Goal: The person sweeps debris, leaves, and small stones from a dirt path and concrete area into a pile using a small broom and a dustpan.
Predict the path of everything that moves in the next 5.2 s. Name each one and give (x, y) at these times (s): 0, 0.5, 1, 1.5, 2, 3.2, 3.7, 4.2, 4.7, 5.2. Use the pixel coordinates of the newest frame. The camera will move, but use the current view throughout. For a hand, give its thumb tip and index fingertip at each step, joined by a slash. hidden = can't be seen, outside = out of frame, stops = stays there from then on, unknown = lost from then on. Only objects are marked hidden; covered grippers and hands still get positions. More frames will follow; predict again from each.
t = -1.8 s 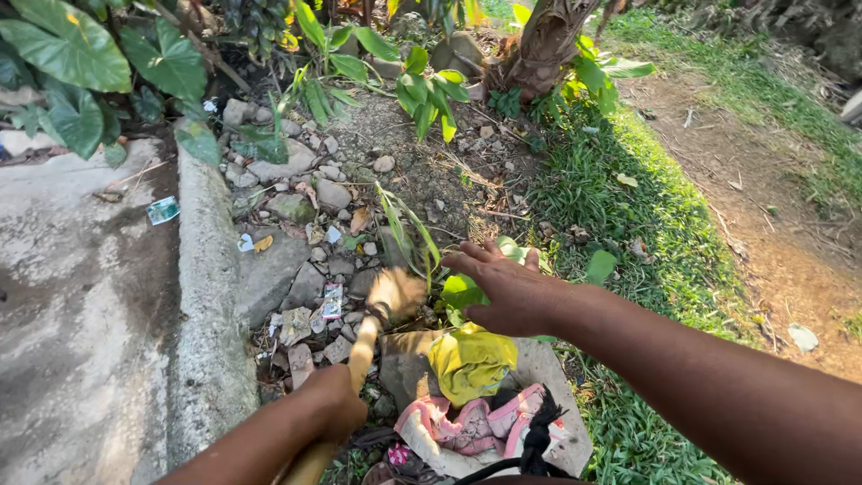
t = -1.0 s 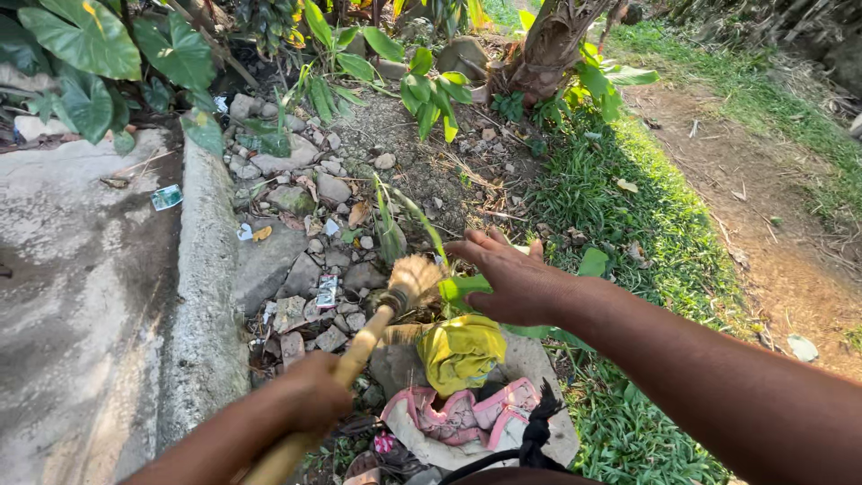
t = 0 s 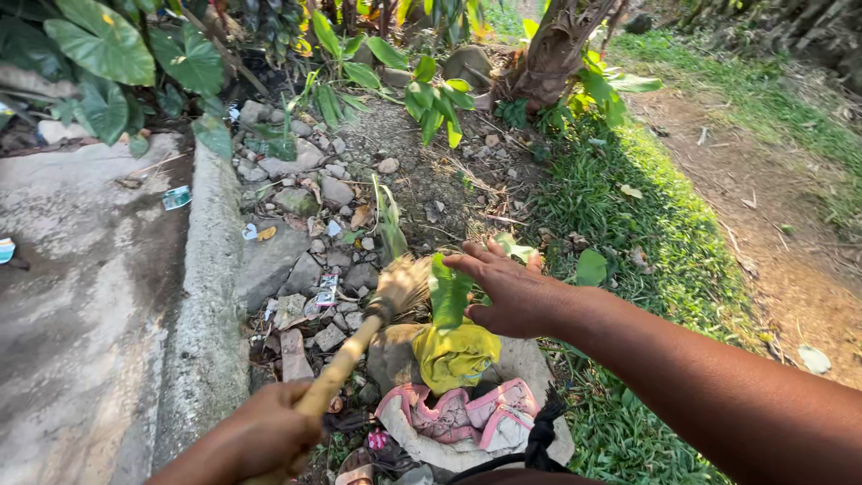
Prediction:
small broom with wooden handle: (334, 373) (169, 377) (241, 404) (157, 355) (225, 404) (303, 340) (219, 231) (337, 296) (407, 340) (363, 399)
left hand: (319, 435)/(325, 415) (174, 432)/(168, 411) (225, 463)/(226, 441) (152, 408)/(149, 378) (205, 467)/(200, 459) (280, 382)/(280, 377) (226, 259)/(218, 262) (327, 325)/(325, 323) (391, 373)/(391, 374) (360, 435)/(344, 434)
right hand: (469, 317)/(445, 259) (441, 318)/(411, 263) (418, 314)/(384, 263) (417, 314)/(383, 261) (423, 319)/(393, 266) (428, 271)/(406, 220) (439, 265)/(418, 216) (462, 269)/(448, 216) (497, 306)/(478, 248) (501, 346)/(465, 282)

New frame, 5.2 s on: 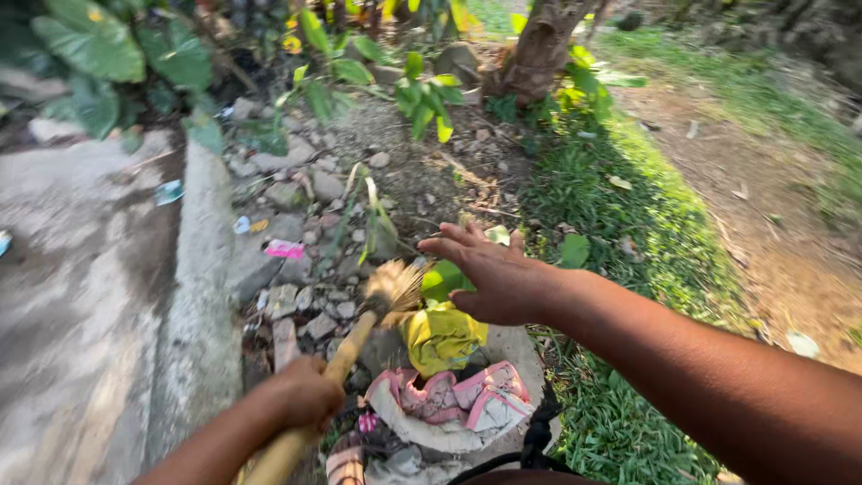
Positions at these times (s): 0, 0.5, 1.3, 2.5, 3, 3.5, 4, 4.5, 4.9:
small broom with wooden handle: (338, 366) (209, 420) (8, 320) (174, 176) (169, 134) outside (115, 178) outside outside
blue and white sachet with a face picture: (3, 242) (3, 242) (3, 242) (3, 242) (3, 242) (3, 242) (3, 242) (3, 242) outside
left hand: (334, 399)/(320, 399) (222, 466)/(220, 454) (6, 364)/(19, 359) (172, 194)/(174, 193) (161, 157)/(172, 150) outside (102, 209)/(106, 203) outside outside
right hand: (457, 305)/(425, 246) (414, 335)/(369, 279) (235, 218)/(201, 159) (315, 113)/(304, 79) (260, 86)/(242, 53) (182, 71)/(152, 41) (165, 70)/(134, 43) (168, 69)/(140, 40) (135, 73)/(102, 42)

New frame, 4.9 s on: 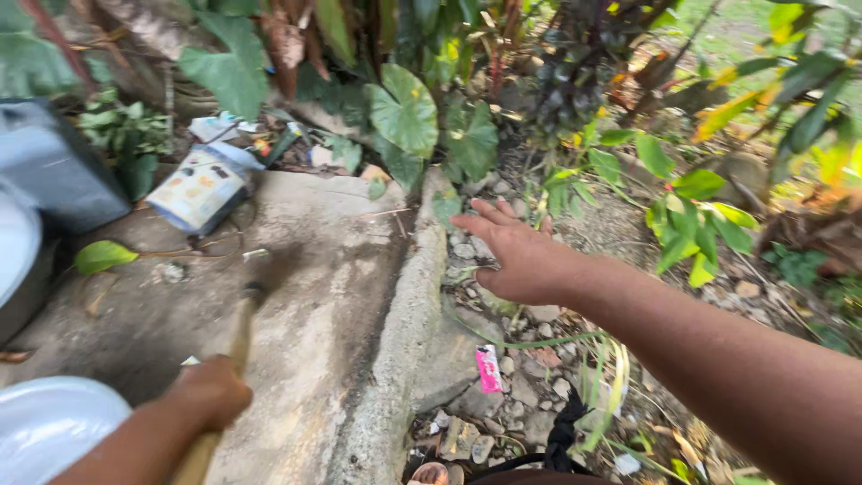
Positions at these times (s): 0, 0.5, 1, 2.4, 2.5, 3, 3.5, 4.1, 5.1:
small broom with wooden handle: (237, 353) (179, 330) (339, 352) (323, 273) (331, 274) (455, 313) (527, 356) (552, 387) (624, 451)
teal sachet wrapper: (545, 264) (545, 264) (545, 264) (545, 264) (545, 264) (545, 264) (599, 288) (680, 324) (661, 329)
blue and white sachet with a face picture: (256, 256) (548, 268) (548, 268) (548, 268) (548, 268) (548, 268) (756, 332) hidden outside
left hand: (231, 384)/(220, 380) (189, 372)/(176, 370) (315, 421)/(315, 394) (327, 304)/(318, 305) (341, 300)/(331, 299) (437, 347)/(438, 323) (504, 398)/(504, 378) (525, 444)/(521, 413) outside/(593, 476)
right hand: (479, 279)/(454, 219) (496, 273)/(470, 210) (529, 277)/(501, 213) (656, 332)/(636, 259) (664, 343)/(646, 272) (715, 347)/(696, 275) (833, 430)/(807, 342) outside/(844, 348) outside

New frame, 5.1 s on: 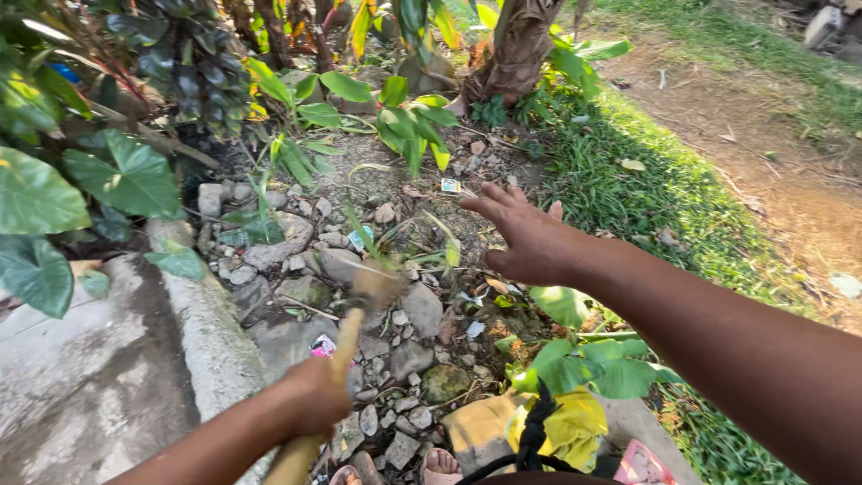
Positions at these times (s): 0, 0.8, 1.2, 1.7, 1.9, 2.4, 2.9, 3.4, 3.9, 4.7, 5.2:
small broom with wooden handle: (339, 358) (415, 301) (399, 341) (372, 295) (397, 266) (299, 380) (389, 253) (298, 255) (328, 202) (320, 203) (422, 255)
left hand: (339, 399)/(331, 395) (392, 323)/(394, 312) (374, 352)/(375, 346) (339, 322)/(349, 304) (370, 289)/(373, 275) (248, 398)/(280, 360) (360, 306)/(369, 262) (314, 265)/(305, 273) (315, 228)/(311, 231) (307, 228)/(301, 229) (392, 276)/(394, 275)
right hand: (488, 263)/(463, 202) (607, 314)/(604, 255) (605, 295)/(604, 238) (567, 286)/(558, 229) (549, 287)/(536, 229) (501, 265)/(483, 209) (518, 242)/(497, 184) (554, 220)/(544, 168) (536, 179)/(527, 130) (529, 177)/(527, 131) (534, 190)/(528, 140)

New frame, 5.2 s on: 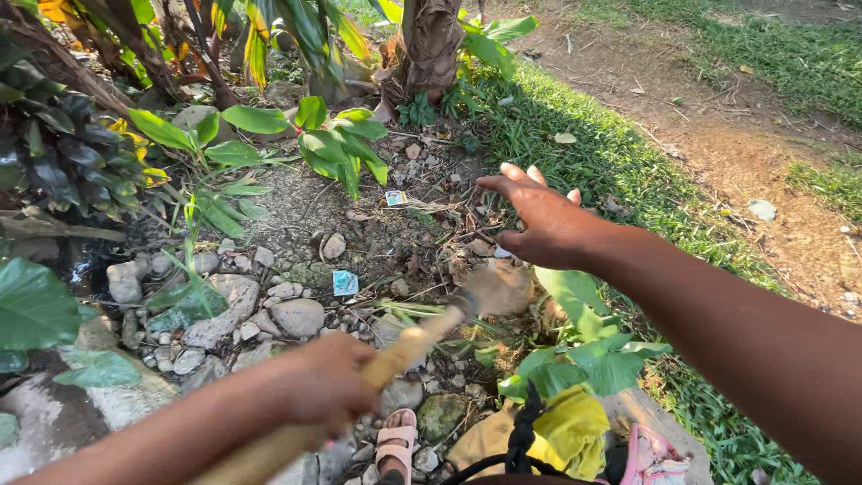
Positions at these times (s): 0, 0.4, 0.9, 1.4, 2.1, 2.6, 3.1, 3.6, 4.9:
small broom with wooden handle: (395, 358) (219, 325) (278, 336) (301, 330) (346, 315) (295, 301) (267, 262) (445, 201) (331, 240)
left hand: (365, 404)/(367, 394) (237, 351)/(228, 353) (267, 372)/(259, 375) (292, 372)/(287, 372) (322, 348)/(325, 345) (297, 325)/(288, 326) (280, 262)/(273, 275) (419, 207)/(422, 210) (274, 253)/(287, 259)
right hand: (505, 244)/(481, 182) (543, 276)/(517, 211) (509, 239)/(486, 177) (448, 212)/(424, 158) (497, 212)/(482, 156) (503, 213)/(484, 159) (449, 207)/(427, 142) (427, 187)/(426, 176) (332, 257)/(331, 238)

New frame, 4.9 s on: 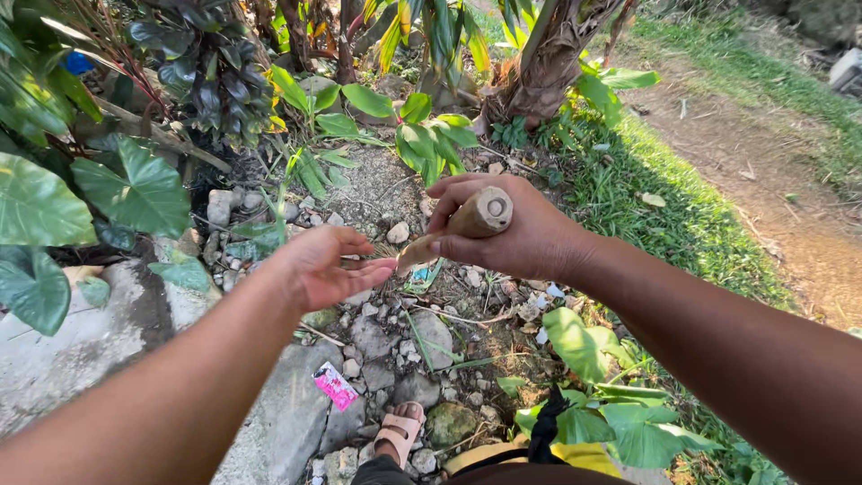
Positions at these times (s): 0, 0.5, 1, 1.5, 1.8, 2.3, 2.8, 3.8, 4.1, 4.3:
small broom with wooden handle: (438, 240) (398, 301) (339, 324) (326, 307) (321, 238) (350, 258) (389, 177) (478, 214) (480, 205) (471, 196)
left hand: (364, 235)/(371, 244) (395, 268)/(408, 280) (361, 291)/(374, 315) (337, 314)/(330, 332) (324, 266)/(295, 278) (344, 283)/(336, 291) (378, 201)/(374, 203) (468, 223)/(461, 221) (449, 209)/(459, 211) (449, 195)/(454, 196)
right hand: (435, 255)/(438, 238) (407, 360)/(371, 257) (484, 299)/(478, 228) (547, 301)/(542, 227) (581, 280)/(577, 212) (565, 197)/(567, 149) (554, 147)/(561, 108) (611, 164)/(633, 131) (637, 179)/(668, 145) (653, 202)/(689, 169)

